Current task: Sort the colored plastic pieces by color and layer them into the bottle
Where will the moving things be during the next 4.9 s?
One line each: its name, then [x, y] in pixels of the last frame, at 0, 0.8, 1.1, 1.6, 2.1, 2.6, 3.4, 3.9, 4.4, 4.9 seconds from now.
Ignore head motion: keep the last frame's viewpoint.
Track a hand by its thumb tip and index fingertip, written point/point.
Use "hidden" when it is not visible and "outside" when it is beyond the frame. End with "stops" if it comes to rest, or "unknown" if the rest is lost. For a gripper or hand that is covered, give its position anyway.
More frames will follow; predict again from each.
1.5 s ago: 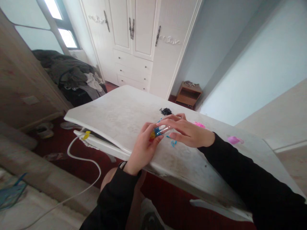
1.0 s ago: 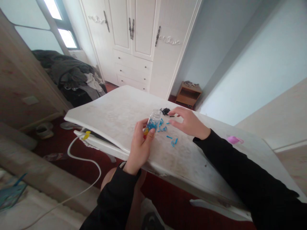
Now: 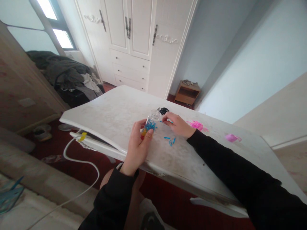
small clear bottle: [151, 125] [156, 129] [156, 129] [156, 129] [156, 129] [156, 129] [150, 124] stops
bunch of blue plastic pieces: [166, 123] [172, 116] [167, 118] [166, 120] [161, 125] hidden hidden hidden hidden hidden
left hand: [152, 129]/[150, 121] [158, 133]/[158, 124] [159, 133]/[159, 125] [159, 134]/[159, 125] [158, 133]/[158, 125] [158, 134]/[158, 125] [150, 128]/[148, 122] stops
right hand: [163, 122]/[163, 124] [166, 120]/[169, 119] [167, 120]/[170, 121] [167, 121]/[168, 119] [167, 118]/[167, 119] [167, 126]/[164, 123] [168, 123]/[167, 124] [166, 122]/[166, 122] [165, 124]/[166, 126] [162, 123]/[162, 124]

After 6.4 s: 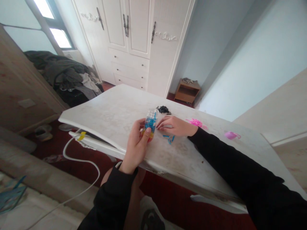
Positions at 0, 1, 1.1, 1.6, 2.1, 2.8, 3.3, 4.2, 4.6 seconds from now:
small clear bottle: [150, 123] [152, 124] [152, 124] [152, 124] [153, 124] [153, 124] [153, 124] [155, 128] [156, 129]
bunch of blue plastic pieces: [170, 139] [170, 140] [169, 140] [166, 139] [165, 139] [166, 137] [173, 138] [164, 115] hidden
left hand: [151, 127]/[150, 121] [152, 128]/[150, 122] [152, 128]/[150, 122] [153, 129]/[151, 122] [153, 129]/[151, 122] [154, 129]/[151, 123] [154, 130]/[151, 123] [157, 132]/[156, 125] [158, 133]/[158, 125]
right hand: [160, 129]/[158, 132] [170, 139]/[170, 141] [171, 140]/[169, 141] [167, 141]/[166, 142] [166, 140]/[164, 138] [169, 138]/[168, 141] [174, 140]/[173, 142] [162, 117]/[166, 117] [167, 120]/[164, 129]

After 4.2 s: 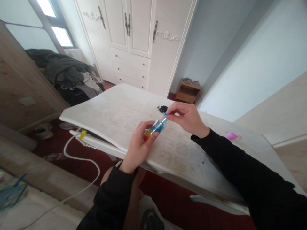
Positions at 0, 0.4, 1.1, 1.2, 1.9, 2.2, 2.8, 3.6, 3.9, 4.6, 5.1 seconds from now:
bunch of pink plastic pieces: [197, 121] [197, 121] [197, 121] [197, 121] [197, 121] [197, 121] [196, 122] hidden hidden hidden [168, 114]
right hand: [164, 117]/[167, 117] [168, 120]/[166, 129] [168, 122]/[164, 131] [167, 125]/[165, 135] [176, 104]/[173, 111] [188, 113]/[187, 112] [198, 124]/[196, 123] [178, 118]/[178, 113] [169, 114]/[171, 110] [166, 117]/[166, 116] [167, 119]/[168, 119]

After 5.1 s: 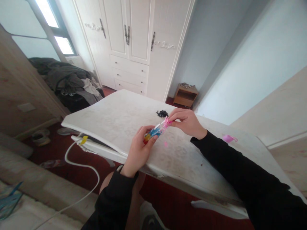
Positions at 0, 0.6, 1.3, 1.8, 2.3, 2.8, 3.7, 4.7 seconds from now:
bunch of pink plastic pieces: [166, 122] [168, 124] [166, 126] [166, 128] [164, 129] [164, 129] [161, 133] [156, 132]
right hand: [166, 124]/[167, 124] [166, 125]/[167, 124] [166, 125]/[167, 124] [168, 128]/[165, 130] [169, 126]/[166, 129] [167, 127]/[169, 127] [171, 124]/[166, 134] [171, 129]/[180, 131]

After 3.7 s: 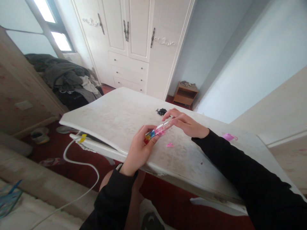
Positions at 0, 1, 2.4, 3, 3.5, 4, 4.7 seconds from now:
bunch of pink plastic pieces: hidden [186, 121] [192, 125] [193, 124] [186, 120] [172, 119] [168, 123]
right hand: [171, 122]/[166, 133] [171, 127]/[180, 130] [194, 131]/[189, 120] [195, 125]/[194, 124] [185, 121]/[185, 119] [169, 120]/[172, 118] [166, 123]/[169, 123]

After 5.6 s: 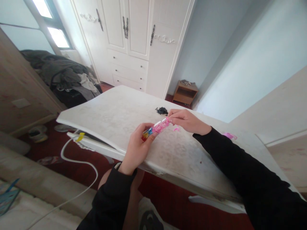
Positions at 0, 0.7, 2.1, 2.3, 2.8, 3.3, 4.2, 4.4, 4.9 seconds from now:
bunch of pink plastic pieces: [164, 124] [163, 126] [160, 128] [161, 128] [157, 131] stops
right hand: [167, 120]/[170, 128] [167, 123]/[167, 124] [173, 110]/[166, 122] [172, 113]/[165, 125] [165, 129]/[158, 139] [166, 123]/[160, 133] [167, 137]/[169, 136] [170, 129]/[172, 130] [178, 132]/[175, 123]

